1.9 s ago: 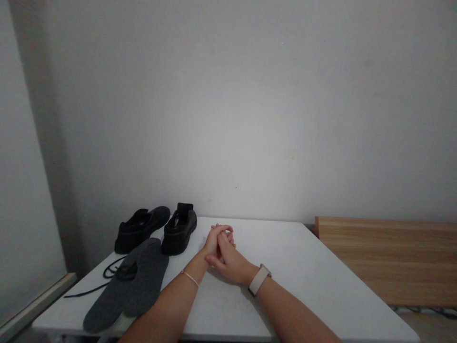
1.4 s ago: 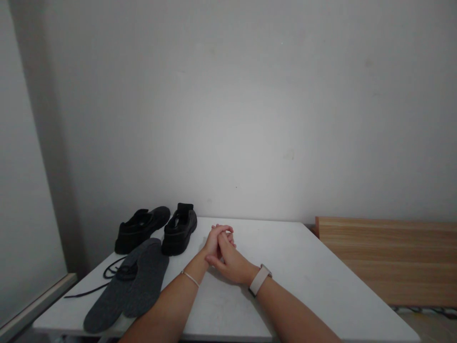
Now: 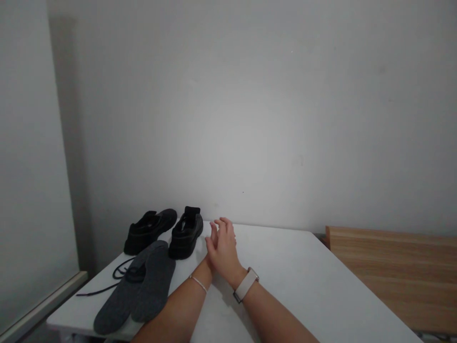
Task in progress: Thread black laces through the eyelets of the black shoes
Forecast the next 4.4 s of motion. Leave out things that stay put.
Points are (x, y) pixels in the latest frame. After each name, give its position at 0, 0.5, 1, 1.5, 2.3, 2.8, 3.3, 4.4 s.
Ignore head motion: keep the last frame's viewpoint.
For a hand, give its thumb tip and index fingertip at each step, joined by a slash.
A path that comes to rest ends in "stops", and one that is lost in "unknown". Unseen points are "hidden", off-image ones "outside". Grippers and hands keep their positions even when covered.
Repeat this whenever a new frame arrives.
black shoe: (186, 233) (187, 232) (220, 217) (247, 275) (231, 275) (231, 275) (231, 275) (250, 281)
gray insole: (155, 284) (155, 284) (155, 284) (155, 284) (155, 284) (174, 270) (268, 260) (312, 268)
black shoelace: (136, 272) (136, 272) (136, 272) (136, 272) (136, 272) (141, 271) (203, 251) (207, 253)
left hand: (219, 221)/(230, 231) (238, 233)/(235, 239) (226, 229)/(224, 230) (243, 237)/(250, 236) (240, 233)/(246, 234) unknown
right hand: (208, 238)/(211, 223) (173, 246)/(181, 236) (224, 230)/(227, 232) (254, 295)/(255, 297) (168, 274)/(186, 252) (186, 252)/(186, 240) (270, 246)/(256, 246) (286, 262)/(290, 269)

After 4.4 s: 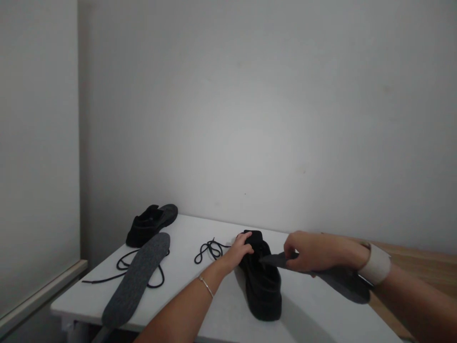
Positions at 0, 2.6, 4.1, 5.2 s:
black shoe: (261, 278) (259, 281) (236, 278) (247, 279)
black shoelace: (211, 250) (211, 250) (218, 250) (253, 244)
left hand: (252, 250)/(255, 234) (249, 242)/(251, 226) (218, 241)/(218, 239) (240, 228)/(239, 235)

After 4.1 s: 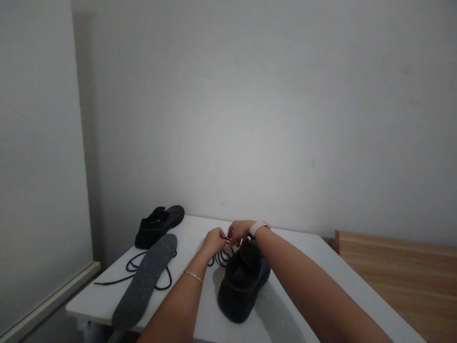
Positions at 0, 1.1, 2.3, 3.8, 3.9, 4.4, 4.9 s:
black shoe: (243, 280) (255, 282) (262, 284) stops
black shoelace: (224, 252) (260, 246) (253, 249) (255, 250) (256, 249) (253, 248) (252, 249)
left hand: (225, 242)/(225, 240) (245, 229)/(245, 236) (221, 208)/(220, 208) (238, 250)/(239, 247) (240, 250)/(242, 243) (236, 248)/(244, 247) (231, 252)/(244, 248)
right hand: (230, 250)/(231, 246) (267, 237)/(266, 247) (296, 220)/(292, 222) (261, 252)/(264, 253) (261, 252)/(263, 254) (263, 252)/(257, 253) (259, 254)/(256, 254)

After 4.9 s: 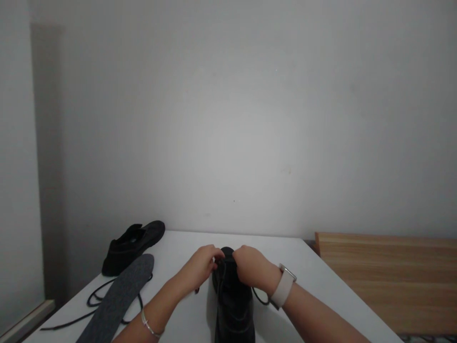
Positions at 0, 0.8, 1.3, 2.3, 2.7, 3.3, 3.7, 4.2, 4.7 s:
black shoelace: (230, 261) (224, 263) (228, 250) (233, 229) (237, 225) (240, 222) (235, 247) (232, 256) (233, 260)
left hand: (211, 267)/(225, 261) (214, 266)/(221, 257) (198, 258)/(196, 264) (230, 268)/(227, 253) (231, 269)/(227, 250) (249, 204)/(251, 208) (208, 180)/(213, 181) (164, 213)/(169, 216) (214, 258)/(218, 259)
right hand: (239, 266)/(236, 266) (226, 257)/(222, 261) (241, 213)/(241, 216) (255, 190)/(251, 193) (257, 176)/(255, 179) (244, 180)/(248, 180) (298, 171)/(298, 179) (316, 229)/(315, 230) (250, 264)/(249, 268)

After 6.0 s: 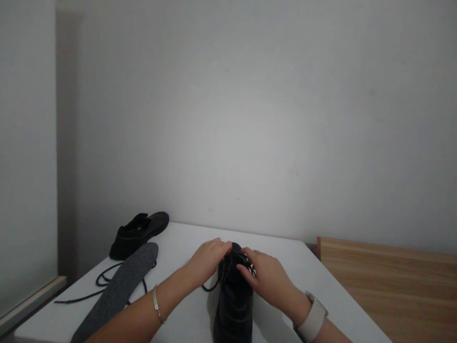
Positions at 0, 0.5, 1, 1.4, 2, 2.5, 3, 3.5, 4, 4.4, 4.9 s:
black shoelace: (233, 256) (227, 260) (226, 260) (247, 239) (240, 261) (229, 262) (233, 264) (233, 264) (235, 263) stops
left hand: (223, 255)/(228, 258) (219, 256)/(226, 252) (221, 257)/(226, 253) (219, 247)/(226, 243) (224, 224)/(225, 233) (222, 262)/(222, 265) (220, 261)/(227, 259) (204, 237)/(211, 263) (229, 253)/(225, 265) (233, 277)/(224, 277) (231, 270)/(234, 283)
right hand: (242, 266)/(241, 258) (240, 254)/(236, 258) (235, 256)/(230, 256) (262, 208)/(261, 210) (282, 208)/(281, 209) (241, 285)/(249, 281) (248, 276)/(254, 286) (255, 256)/(248, 265) (258, 254)/(252, 264) (259, 255)/(252, 264) (262, 258)/(257, 274)

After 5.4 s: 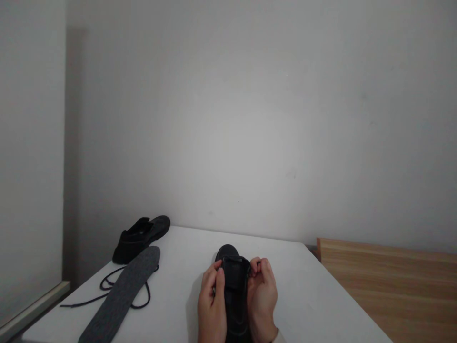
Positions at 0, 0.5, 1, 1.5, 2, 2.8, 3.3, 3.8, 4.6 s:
black shoelace: (239, 261) (240, 261) (240, 265) (233, 246) (229, 252) (230, 258) (232, 262) (234, 263) (228, 262)
left hand: (221, 270)/(224, 265) (232, 264)/(235, 278) (251, 243)/(252, 247) (227, 214)/(230, 219) (205, 204)/(209, 206) (199, 246)/(200, 248) (220, 264)/(223, 269) (223, 264)/(225, 268) (221, 264)/(226, 266)
right hand: (263, 257)/(258, 274) (248, 247)/(248, 261) (243, 229)/(246, 246) (236, 296)/(231, 293) (257, 235)/(252, 236) (264, 249)/(259, 248) (248, 266)/(247, 271) (245, 266)/(241, 270) (241, 267)/(236, 272)

